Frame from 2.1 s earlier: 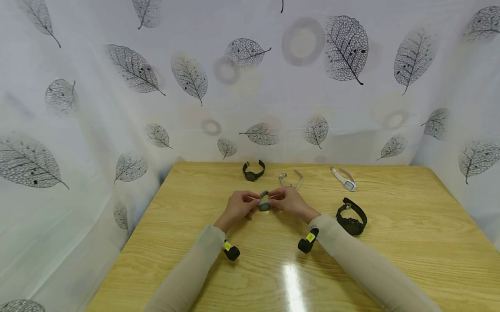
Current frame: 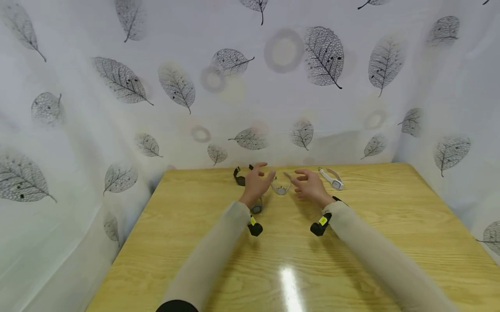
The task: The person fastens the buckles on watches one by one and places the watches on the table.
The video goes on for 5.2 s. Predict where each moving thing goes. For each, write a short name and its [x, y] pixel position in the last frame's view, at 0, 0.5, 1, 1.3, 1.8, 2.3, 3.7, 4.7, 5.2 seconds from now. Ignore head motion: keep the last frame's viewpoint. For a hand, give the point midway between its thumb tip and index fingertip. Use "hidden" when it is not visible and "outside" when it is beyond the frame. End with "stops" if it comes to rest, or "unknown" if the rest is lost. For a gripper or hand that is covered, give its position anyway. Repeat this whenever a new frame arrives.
left hand: [271, 167] [271, 172] [275, 181] [275, 181] [274, 183] [274, 181] [275, 173] [273, 181] [272, 184]
right hand: [294, 176] [291, 176] [288, 179] [287, 180] [287, 182] [288, 178] [288, 167] [289, 175] [287, 180]

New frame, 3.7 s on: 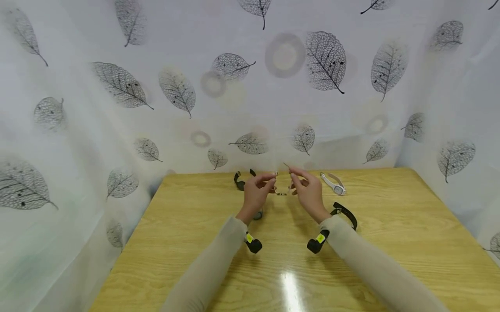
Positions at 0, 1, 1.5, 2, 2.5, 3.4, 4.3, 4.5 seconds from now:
thin white watch with round face: [283, 189] [282, 200] [281, 202] [283, 203] stops
left hand: [276, 178] [274, 186] [273, 189] [274, 187] [274, 185] [278, 187] [283, 191] [284, 191]
right hand: [290, 172] [290, 180] [289, 185] [288, 189] stops

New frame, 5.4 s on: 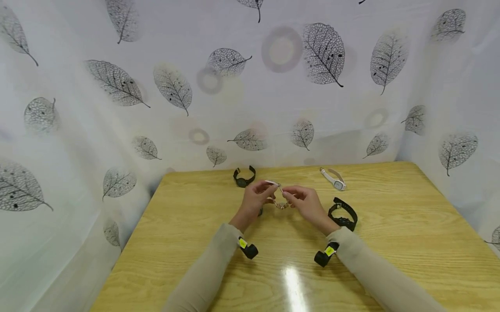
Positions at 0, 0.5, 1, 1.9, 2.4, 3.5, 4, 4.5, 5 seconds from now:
left hand: [277, 186] [280, 189] [282, 190] [283, 192] [283, 190] [282, 197] stops
right hand: [282, 192] [282, 191] [283, 192] [273, 187] [278, 180] [293, 178] [294, 179] [292, 181] [290, 184]

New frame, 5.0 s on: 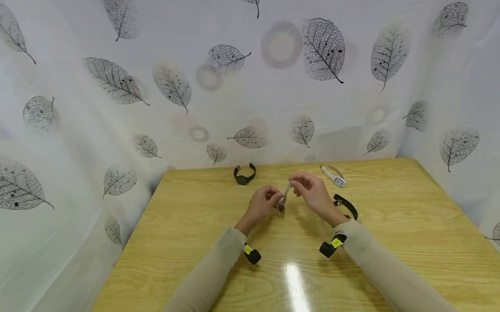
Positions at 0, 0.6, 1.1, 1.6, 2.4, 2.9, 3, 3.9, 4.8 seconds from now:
thin white watch with round face: [282, 201] [283, 201] [283, 201] [282, 201] [280, 201] [279, 202] [277, 202] [275, 198] [271, 202]
right hand: [290, 181] [291, 180] [291, 181] [289, 182] [288, 184] [284, 186] [285, 186] [286, 188] [278, 194]

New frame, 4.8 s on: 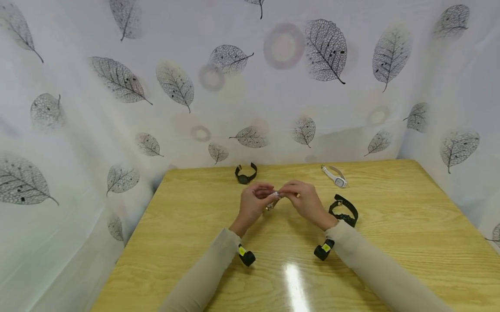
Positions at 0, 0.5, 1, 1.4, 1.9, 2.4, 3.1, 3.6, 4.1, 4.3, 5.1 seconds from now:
thin white watch with round face: [273, 201] [272, 201] [273, 200] [274, 202] [274, 202] [274, 201] [276, 203] [275, 194] [278, 193] [282, 188] [289, 182]
left hand: [276, 191] [276, 192] [274, 190] [275, 191] [275, 190] [274, 190] [275, 191] [271, 182] [274, 182] [277, 184] [284, 182]
right hand: [279, 194] [278, 193] [282, 191] [279, 194] [281, 193] [281, 193] [280, 195] [281, 192] [284, 191] [287, 187] [292, 180]

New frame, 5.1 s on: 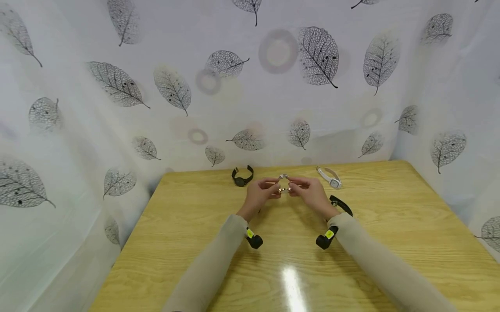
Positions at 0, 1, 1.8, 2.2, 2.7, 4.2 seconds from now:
left hand: [280, 183] [280, 180] [283, 179] [282, 180] [282, 181] [267, 172]
right hand: [288, 182] [287, 180] [288, 179] [288, 179] [288, 179] [279, 171]

